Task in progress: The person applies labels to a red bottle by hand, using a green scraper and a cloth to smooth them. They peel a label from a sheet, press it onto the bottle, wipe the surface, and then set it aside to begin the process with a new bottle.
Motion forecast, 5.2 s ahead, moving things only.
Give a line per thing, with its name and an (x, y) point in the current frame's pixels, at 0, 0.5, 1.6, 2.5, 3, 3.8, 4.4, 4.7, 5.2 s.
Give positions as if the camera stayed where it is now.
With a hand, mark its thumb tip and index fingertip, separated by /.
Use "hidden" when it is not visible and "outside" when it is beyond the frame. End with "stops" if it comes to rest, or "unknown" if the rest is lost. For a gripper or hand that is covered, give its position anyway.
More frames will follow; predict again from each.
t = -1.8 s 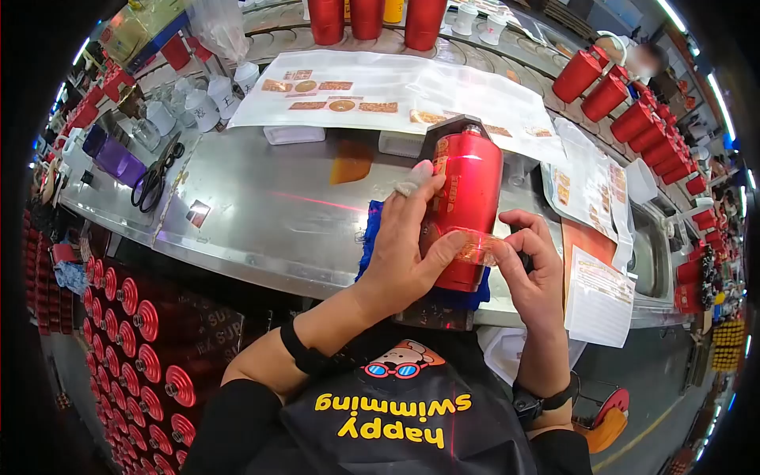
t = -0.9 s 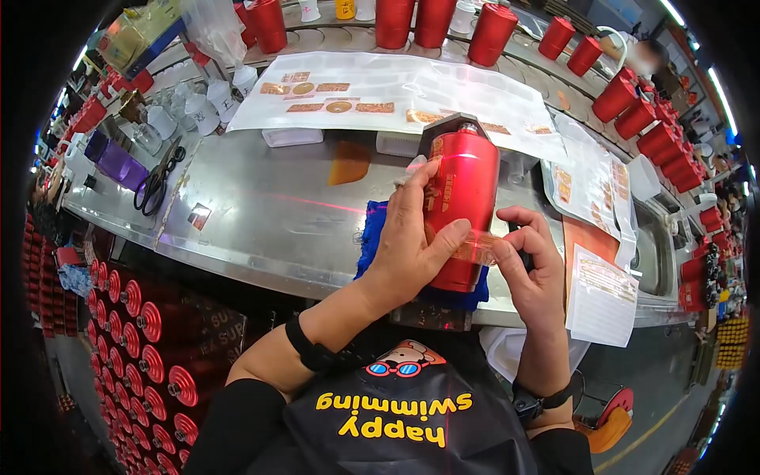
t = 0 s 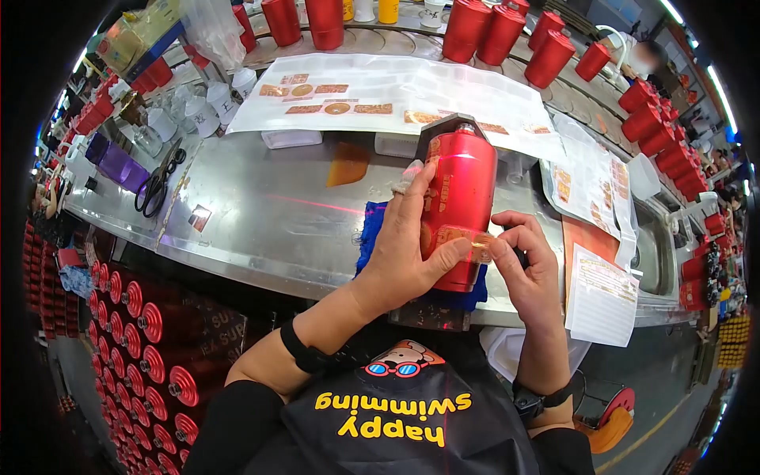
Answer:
left hand: (468, 247)/(428, 165) (468, 256)/(427, 165) (467, 301)/(455, 225) (462, 297)/(473, 255) (458, 296)/(476, 261) (461, 302)/(432, 207) (452, 299)/(421, 210) (457, 304)/(443, 221) (465, 303)/(469, 241)

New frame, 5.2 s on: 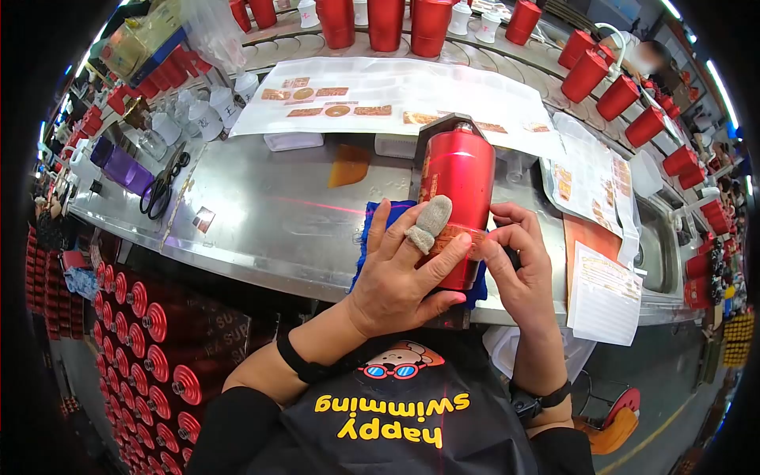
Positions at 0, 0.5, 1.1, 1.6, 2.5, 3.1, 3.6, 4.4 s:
green scraper: (512, 256) (513, 261) (501, 261) (505, 263) (510, 256) (517, 263) (498, 273) (500, 277)
left hand: (463, 299)/(466, 238) (447, 261)/(441, 216) (459, 236)/(458, 224) (437, 263)/(436, 223) (446, 292)/(451, 250) (444, 289)/(419, 218) (437, 283)/(408, 220) (427, 285)/(407, 217)
right hand: (480, 246)/(485, 247) (478, 251)/(484, 247) (464, 259)/(474, 249) (470, 257)/(481, 251) (482, 245)/(486, 246) (495, 257)/(496, 250) (481, 278)/(479, 263) (494, 277)/(500, 243)

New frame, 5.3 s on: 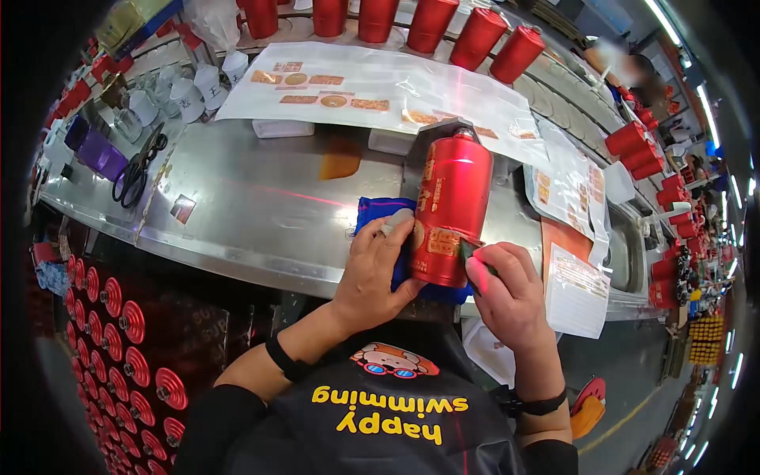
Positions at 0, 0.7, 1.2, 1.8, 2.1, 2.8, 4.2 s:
rectangular gold patterned label: (450, 243) (450, 243) (450, 243) (459, 243) (465, 251) (457, 245) (447, 240)
green scraper: (473, 253) (464, 230) (502, 269) (486, 278) (504, 264) (501, 251) (492, 249)
left hand: (419, 280)/(410, 219) (419, 284)/(407, 218) (438, 287)/(420, 207) (449, 256)/(461, 222) (447, 240)/(466, 233) (443, 236)/(426, 186) (432, 249)/(418, 194)
right hand: (476, 280)/(473, 264) (477, 262)/(469, 234) (505, 254)/(506, 240) (480, 268)/(481, 249) (505, 261)/(499, 238) (476, 247)/(478, 251) (463, 244)/(472, 245)

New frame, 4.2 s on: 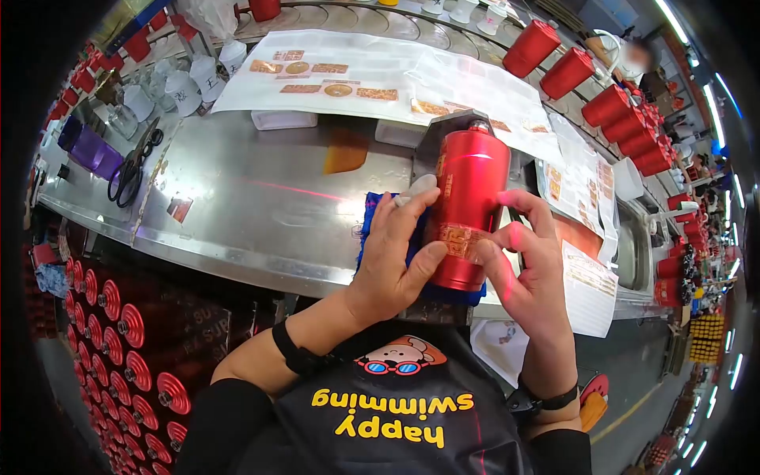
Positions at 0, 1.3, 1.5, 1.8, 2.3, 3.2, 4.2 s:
rectangular gold patterned label: (463, 242) (467, 239) (470, 245) (475, 246) (483, 241) (476, 245) (476, 246)
green scraper: (512, 253) (518, 259) (518, 262) (518, 262) (526, 256) (505, 266) (507, 285)
left hand: (447, 252)/(432, 192) (451, 288)/(470, 261) (450, 278)/(452, 228) (458, 289)/(465, 243) (463, 283)/(483, 254) (484, 211)/(487, 188) (469, 215)/(478, 198)
right hand: (481, 247)/(491, 249) (491, 249)/(497, 252) (490, 251)/(497, 253) (491, 251)/(497, 253) (524, 250)/(528, 224) (492, 287)/(471, 254) (507, 270)/(503, 250)

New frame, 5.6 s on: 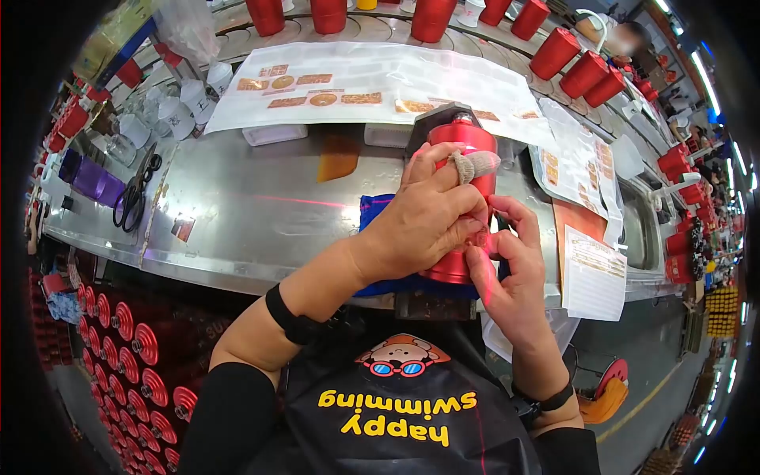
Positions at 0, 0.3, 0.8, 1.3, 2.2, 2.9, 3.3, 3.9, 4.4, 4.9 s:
green scraper: (502, 249) (502, 249) (506, 254) (522, 252) (487, 251) (500, 220) (500, 265) (522, 193) (490, 244) (508, 252)
left hand: (479, 224)/(476, 215) (479, 225)/(476, 214) (452, 217)/(456, 178) (469, 289)/(484, 248) (438, 280)/(421, 218) (442, 281)/(415, 214) (443, 283)/(421, 208) (449, 281)/(415, 204) (458, 284)/(460, 210) (443, 286)/(413, 209)
right hand: (472, 252)/(479, 253) (471, 253)/(481, 252) (477, 250)/(485, 255) (524, 244)/(527, 211) (484, 267)/(490, 243) (499, 222)/(509, 210) (490, 260)/(492, 244) (506, 200)/(513, 191) (488, 253)/(496, 240) (503, 244)/(505, 239)

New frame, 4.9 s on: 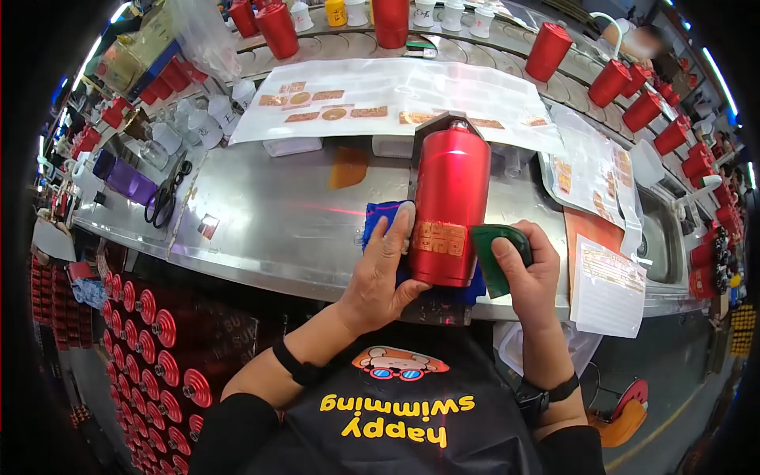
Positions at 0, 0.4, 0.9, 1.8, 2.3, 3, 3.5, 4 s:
green scraper: (498, 255) (510, 258) (596, 253) (618, 251) (615, 253) hidden hidden (541, 270)
thin gold label strip: (613, 261) (613, 261) (605, 259) (596, 256) (593, 255) (601, 273) (567, 276) (493, 281)
left hand: (432, 288)/(403, 212) (445, 279)/(481, 256) (433, 276)/(404, 212) (428, 277)/(400, 216) (428, 278)/(401, 216) (426, 276)/(400, 216) (436, 283)/(413, 219) (438, 283)/(415, 215)
right hand: (491, 246)/(496, 242) (517, 240)/(516, 237) (589, 272)/(583, 251) (611, 262)/(610, 253) (601, 261)/(604, 254) (609, 291)/(612, 277) (587, 289)/(590, 288) (509, 304)/(520, 297)

